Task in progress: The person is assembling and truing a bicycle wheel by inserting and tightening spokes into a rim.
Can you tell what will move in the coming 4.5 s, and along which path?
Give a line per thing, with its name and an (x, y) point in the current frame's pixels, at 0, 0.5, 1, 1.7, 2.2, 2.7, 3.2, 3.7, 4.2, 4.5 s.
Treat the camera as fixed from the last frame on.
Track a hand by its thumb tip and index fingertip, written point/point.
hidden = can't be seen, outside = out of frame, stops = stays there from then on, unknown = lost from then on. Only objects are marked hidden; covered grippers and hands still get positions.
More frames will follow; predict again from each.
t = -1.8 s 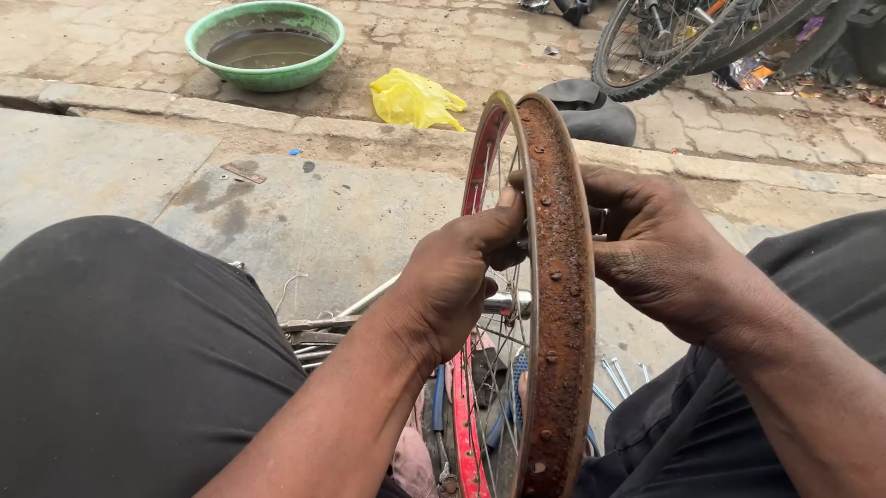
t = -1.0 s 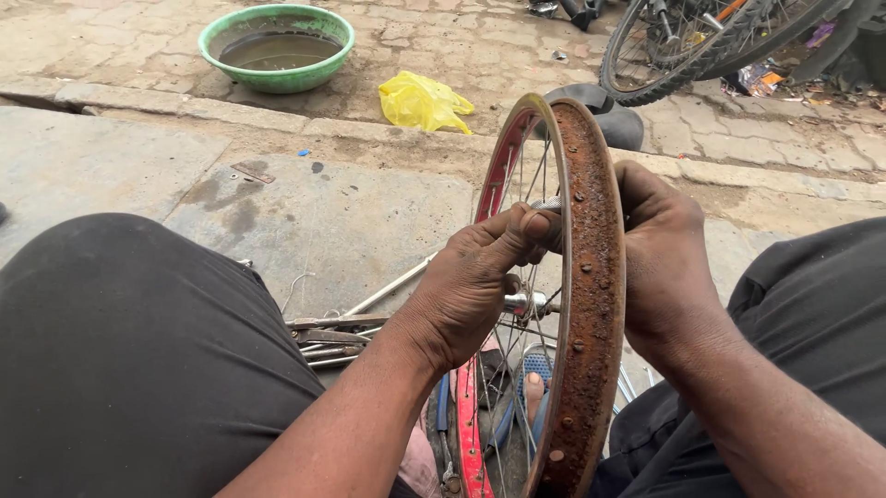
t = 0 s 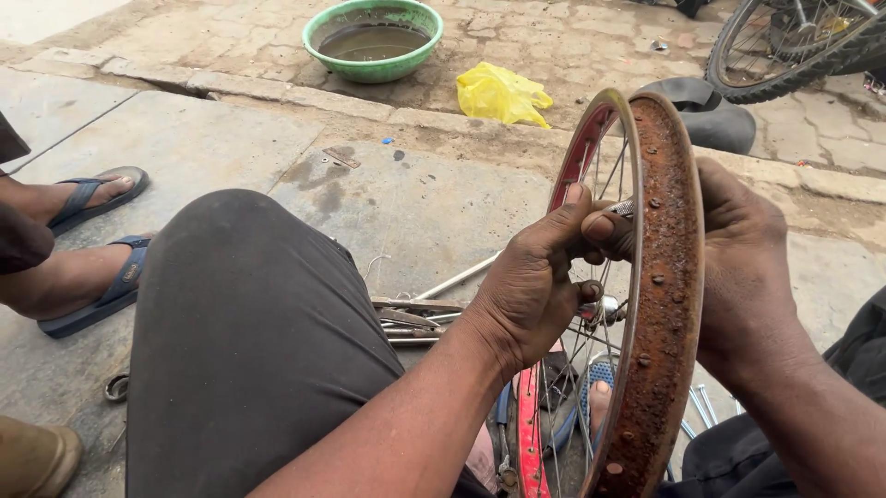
rusty red bicycle wheel: (609, 302) (618, 300) (593, 320) (570, 295) (566, 297) (563, 295) stops
round metal spoke wrench: (622, 210) (640, 184) hidden hidden hidden hidden hidden hidden hidden hidden
left hand: (579, 188)/(613, 217) (605, 164)/(593, 208) (650, 166)/(634, 163) (602, 139)/(598, 186) (597, 141)/(589, 195) (595, 141)/(588, 188) (594, 141)/(588, 186) (589, 143)/(581, 186) (591, 144)/(586, 187) (591, 146)/(609, 177)
right hand: (607, 225)/(626, 186) (642, 196)/(641, 170) (647, 173)/(648, 158) (642, 131)/(601, 137) (638, 129)/(602, 143) (620, 145)/(605, 141) (619, 144)/(592, 151) (614, 148)/(586, 146) (619, 137)/(601, 142) (627, 122)/(595, 135)

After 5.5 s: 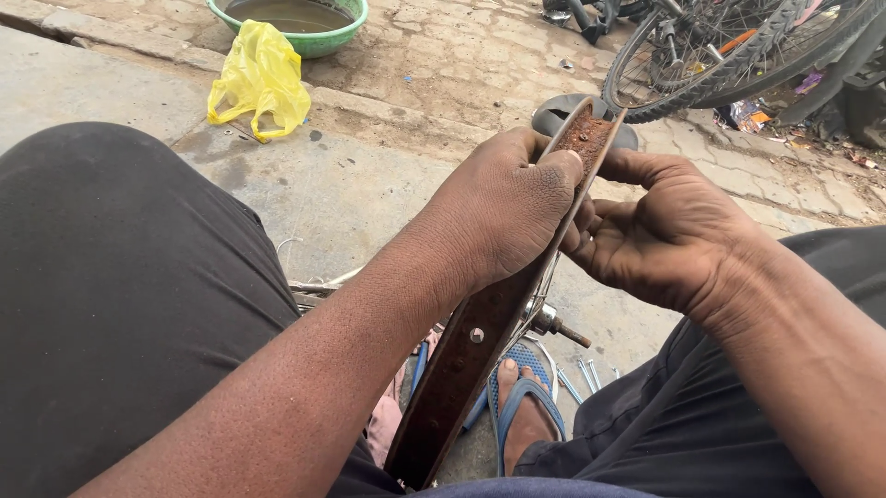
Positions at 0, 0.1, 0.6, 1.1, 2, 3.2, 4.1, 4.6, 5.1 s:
rusty red bicycle wheel: (504, 297) (509, 300) (518, 302) (494, 294) (491, 289) (496, 288) (516, 295) (526, 303) (541, 318)
round metal spoke wrench: hidden hidden hidden (546, 200) (544, 198) (550, 194) (585, 210) (607, 220) hidden
left hand: (571, 158)/(575, 184) (576, 159)/(581, 180) (591, 178)/(615, 198) (531, 151)/(532, 181) (527, 152)/(538, 183) (536, 147)/(542, 167) (546, 225)/(563, 240) (565, 239)/(574, 255) (587, 267)/(577, 268)
right hand: (597, 156)/(555, 197) (607, 144)/(570, 174) (642, 139)/(595, 135) (557, 208)/(536, 193) (564, 181)/(515, 195) (521, 225)/(528, 196) (558, 208)/(600, 223) (589, 231)/(606, 244) (625, 263)/(616, 234)

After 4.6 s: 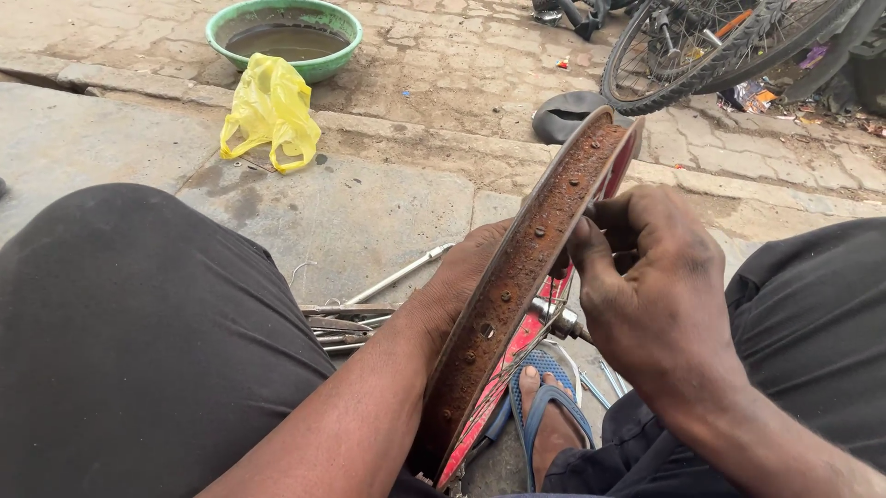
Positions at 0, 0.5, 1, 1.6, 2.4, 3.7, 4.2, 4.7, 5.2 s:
rusty red bicycle wheel: (523, 302) (540, 314) (525, 306) (527, 298) (532, 305) (534, 295) (536, 293) (529, 296) (523, 306)
round metal spoke wrench: (591, 210) hidden hidden (590, 221) hidden (605, 224) (597, 206) hidden hidden
left hand: (554, 233)/(566, 248) (579, 258)/(571, 259) (604, 263)/(594, 270) (525, 212)/(555, 229) (590, 268)/(596, 278) (544, 206)/(585, 252) (570, 219)/(572, 247) (592, 241)/(592, 249) (554, 238)/(540, 233)
right hand: (575, 223)/(594, 234) (617, 250)/(605, 222) (580, 261)/(559, 223) (534, 209)/(554, 209) (590, 269)/(573, 227) (570, 228)/(592, 231) (595, 226)/(588, 221) (585, 236)/(568, 217) (599, 226)/(542, 208)

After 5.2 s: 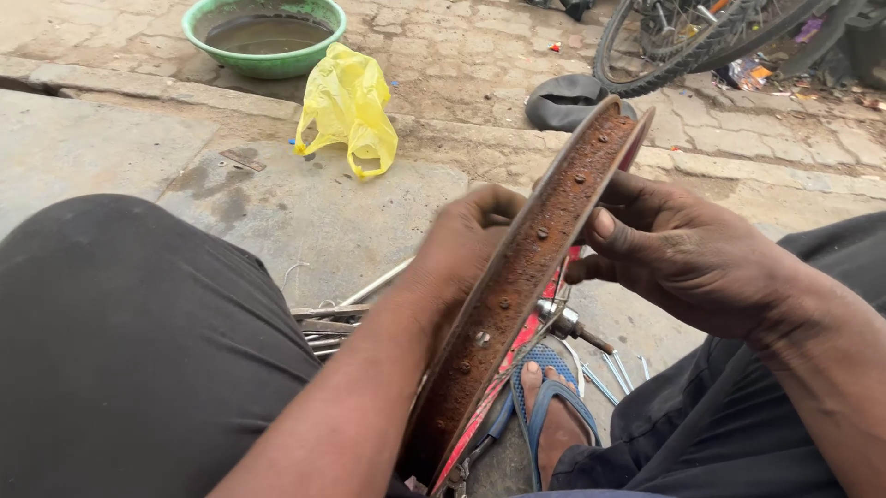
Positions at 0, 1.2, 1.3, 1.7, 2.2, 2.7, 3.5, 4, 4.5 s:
rusty red bicycle wheel: (521, 297) (504, 249) (507, 246) (510, 239) (517, 247) (501, 250) (457, 282) stops
round metal spoke wrench: hidden (532, 153) (538, 147) (524, 160) (510, 174) (497, 187) (412, 202) stops
left hand: (552, 226)/(538, 221) (519, 125)/(510, 149) (521, 127)/(519, 143) (483, 172)/(476, 217) (488, 152)/(501, 178) (441, 164)/(447, 208) (379, 196)/(402, 212) (388, 172)/(410, 191) (392, 173)/(411, 184)
right hand: (598, 213)/(539, 195) (548, 147)/(512, 174) (554, 142)/(513, 167) (539, 138)/(509, 163) (544, 118)/(501, 158) (523, 153)/(488, 196) (405, 212)/(424, 203) (431, 188)/(384, 203) (410, 222)/(378, 206)

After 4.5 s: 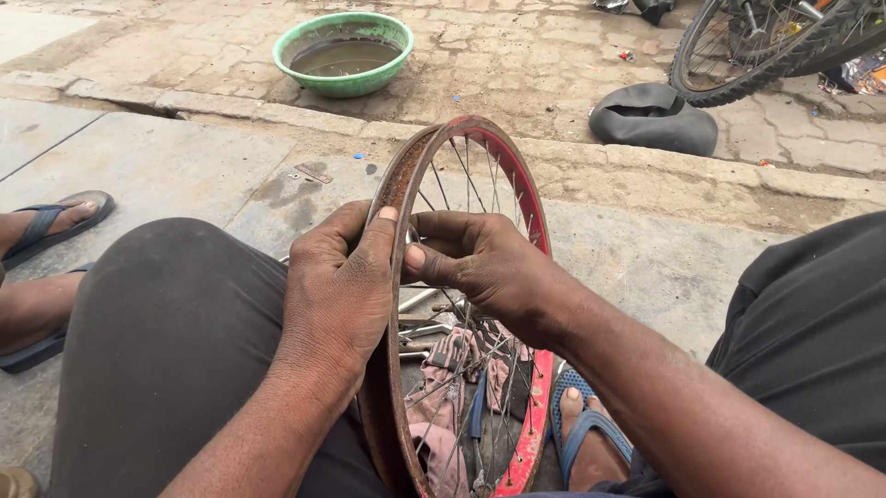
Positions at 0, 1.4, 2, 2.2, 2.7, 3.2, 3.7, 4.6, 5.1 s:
rusty red bicycle wheel: (455, 311) (523, 318) (512, 315) (512, 315) (523, 313) (529, 316) (527, 315) (513, 318) (526, 315)
left hand: (390, 213)/(413, 221) (535, 218)/(580, 266) (520, 221)/(559, 267) (538, 239)/(563, 275) (527, 227)/(568, 267) (522, 229)/(569, 266) (537, 232)/(567, 275) (512, 219)/(557, 253) (526, 213)/(565, 276)
right hand: (405, 258)/(388, 238) (557, 279)/(550, 246) (533, 268)/(549, 238) (530, 281)/(535, 245) (556, 259)/(563, 224) (544, 247)/(567, 235) (542, 263)/(557, 234) (531, 254)/(548, 230) (549, 261)/(550, 227)

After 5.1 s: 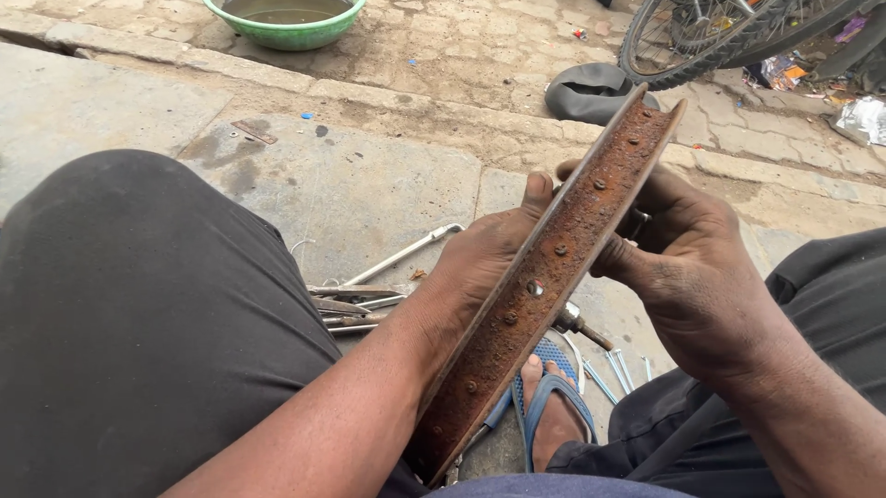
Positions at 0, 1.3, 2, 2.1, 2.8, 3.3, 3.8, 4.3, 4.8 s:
rusty red bicycle wheel: (540, 286) (541, 283) (494, 272) (490, 273) (509, 283) (500, 277) (508, 270) (515, 279) (510, 271)
round metal spoke wrench: hidden hidden hidden hidden hidden hidden hidden (508, 134) (561, 102)
left hand: (544, 174)/(576, 245) (548, 159)/(583, 226) (485, 150)/(531, 196) (474, 147)/(506, 188) (531, 180)/(518, 171) (455, 145)/(488, 168) (528, 161)/(523, 172) (526, 32)/(502, 104) (549, 67)/(532, 57)
right hand: (578, 225)/(570, 190) (580, 221)/(583, 174) (511, 193)/(526, 165) (509, 192)/(521, 157) (539, 178)/(530, 149) (517, 183)/(512, 159) (533, 180)/(513, 153) (511, 210)/(495, 175) (564, 109)/(536, 95)

